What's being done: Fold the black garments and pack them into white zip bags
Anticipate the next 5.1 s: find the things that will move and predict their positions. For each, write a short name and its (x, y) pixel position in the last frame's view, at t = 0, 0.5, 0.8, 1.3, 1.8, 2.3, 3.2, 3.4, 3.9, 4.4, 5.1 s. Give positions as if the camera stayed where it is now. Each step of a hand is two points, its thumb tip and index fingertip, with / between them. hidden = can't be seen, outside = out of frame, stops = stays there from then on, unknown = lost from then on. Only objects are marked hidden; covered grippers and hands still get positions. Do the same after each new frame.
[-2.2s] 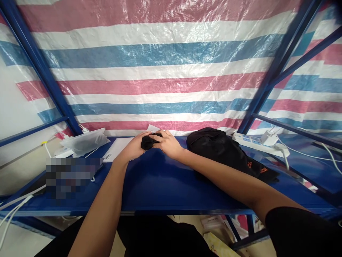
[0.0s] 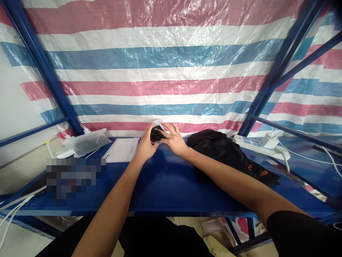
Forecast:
black garment with orange logo: (157, 134) (160, 142) (161, 137) (160, 136) (159, 136) (154, 136) hidden hidden (158, 137) (157, 140) (101, 135)
white zip bag: (157, 126) (156, 133) (156, 136) (160, 138) (158, 135) (153, 138) (159, 141) (158, 140) (159, 138) (158, 140) (100, 136)
left hand: (156, 142)/(154, 121) (155, 150)/(165, 131) (159, 146)/(161, 130) (157, 140)/(161, 141) (148, 134)/(150, 134) (139, 136)/(140, 133) (160, 139)/(162, 138) (156, 137)/(158, 137) (141, 133)/(143, 133) (145, 132)/(146, 132) (152, 149)/(149, 143)
right hand: (163, 140)/(155, 141) (162, 145)/(157, 147) (162, 145)/(157, 143) (162, 144)/(160, 144) (166, 136)/(163, 128) (161, 143)/(164, 137) (162, 140)/(163, 136) (162, 137)/(164, 135) (174, 126)/(178, 127) (165, 133)/(167, 128) (106, 122)/(107, 123)

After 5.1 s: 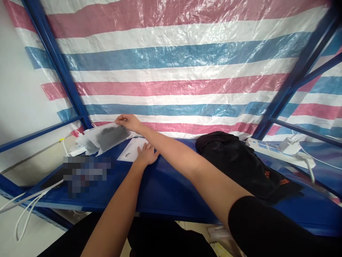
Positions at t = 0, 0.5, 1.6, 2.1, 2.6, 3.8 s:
black garment with orange logo: (111, 134) (109, 142) hidden hidden hidden hidden
white zip bag: (110, 136) (107, 143) stops
black garment with orange logo: (235, 158) (235, 158) (217, 166) (172, 165) (167, 163) (168, 161)
left hand: (160, 150)/(156, 143) (153, 148)/(152, 141) (162, 140)/(164, 141) (158, 144)/(156, 135) (211, 194)/(208, 187) (168, 167)/(168, 159)
right hand: (116, 122)/(117, 123) (118, 130)/(120, 126) (196, 140)/(193, 138) (192, 159)/(185, 159) (189, 144)/(190, 141) (166, 141)/(165, 135)

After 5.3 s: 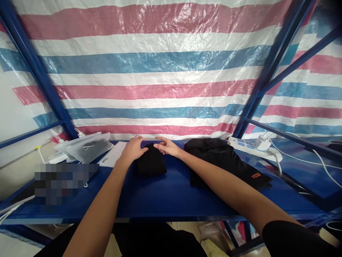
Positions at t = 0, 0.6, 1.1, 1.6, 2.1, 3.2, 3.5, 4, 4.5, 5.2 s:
black garment with orange logo: (150, 161) (151, 162) (155, 158) (156, 158) (154, 155) (156, 153) (158, 155) (160, 156) (161, 155) (157, 155)
left hand: (148, 147)/(148, 142) (159, 156)/(161, 148) (158, 163)/(155, 146) (157, 162)/(158, 154) (158, 169)/(157, 164) (154, 162)/(154, 157) (154, 156)/(151, 155) (154, 153)/(155, 154) (157, 162)/(157, 152) (159, 160)/(156, 153)
right hand: (155, 144)/(155, 139) (154, 171)/(146, 145) (161, 171)/(153, 147) (163, 174)/(158, 163) (166, 162)/(163, 165) (164, 163)/(161, 158) (163, 157)/(162, 154) (164, 153)/(160, 154) (161, 157)/(159, 151) (158, 165)/(151, 151)

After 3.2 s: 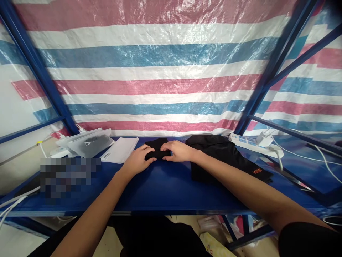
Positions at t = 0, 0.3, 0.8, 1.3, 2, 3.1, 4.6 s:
black garment with orange logo: (158, 149) (159, 151) (161, 152) (162, 151) (158, 150) (152, 151) (162, 143)
white zip bag: hidden hidden hidden hidden (119, 149) (119, 149) (125, 142)
left hand: (155, 158)/(156, 152) (156, 152)/(152, 150) (155, 149)/(156, 150) (158, 158)/(158, 148) (160, 156)/(158, 148) (152, 148)/(154, 144) (128, 146)/(129, 143)
right hand: (165, 159)/(162, 153) (164, 153)/(163, 150) (165, 149)/(161, 150) (162, 152)/(160, 147) (160, 161)/(152, 146) (158, 160)/(152, 149) (163, 143)/(163, 138)

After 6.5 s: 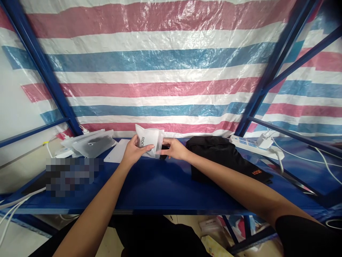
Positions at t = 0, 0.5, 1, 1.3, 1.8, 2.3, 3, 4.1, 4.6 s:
white zip bag: (150, 141) (157, 141) (158, 144) (148, 140) (166, 151) (167, 159) (156, 146) (120, 136) (116, 138)
left hand: (154, 146)/(147, 137) (161, 151)/(156, 142) (161, 152)/(156, 141) (152, 144)/(150, 140) (151, 141)/(151, 134) (153, 141)/(154, 144) (140, 134)/(142, 137) (114, 134)/(113, 132) (116, 141)/(119, 140)
right hand: (157, 153)/(154, 145) (156, 150)/(156, 143) (156, 151)/(155, 149) (162, 138)/(162, 140) (161, 133)/(161, 133) (159, 142)/(161, 143) (165, 138)/(166, 139) (155, 161)/(148, 156) (155, 164)/(150, 161)

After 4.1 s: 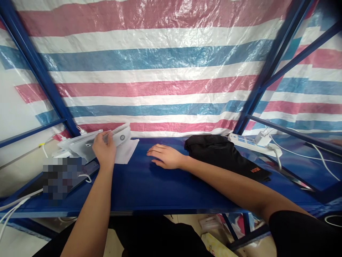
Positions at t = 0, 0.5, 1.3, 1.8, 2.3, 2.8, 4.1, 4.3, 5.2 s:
white zip bag: (118, 136) (114, 138) (113, 139) (111, 145) stops
black garment with orange logo: (219, 155) (219, 155) (219, 155) (215, 160) (212, 159) (163, 168) (162, 160) (163, 159) (155, 168)
left hand: (112, 134)/(111, 132) (114, 142)/(117, 140) (120, 146)/(116, 135) (136, 146)/(136, 139) (140, 146)/(140, 140) (144, 143)/(142, 137) (191, 169)/(196, 169) (175, 164)/(176, 162) (167, 188)/(166, 169)
right hand: (154, 161)/(147, 156) (154, 163)/(149, 161) (163, 144)/(166, 141) (189, 148)/(190, 141) (196, 140)/(194, 139) (167, 141)/(164, 137) (177, 140)/(176, 131) (169, 136)/(169, 126) (148, 149)/(149, 141)

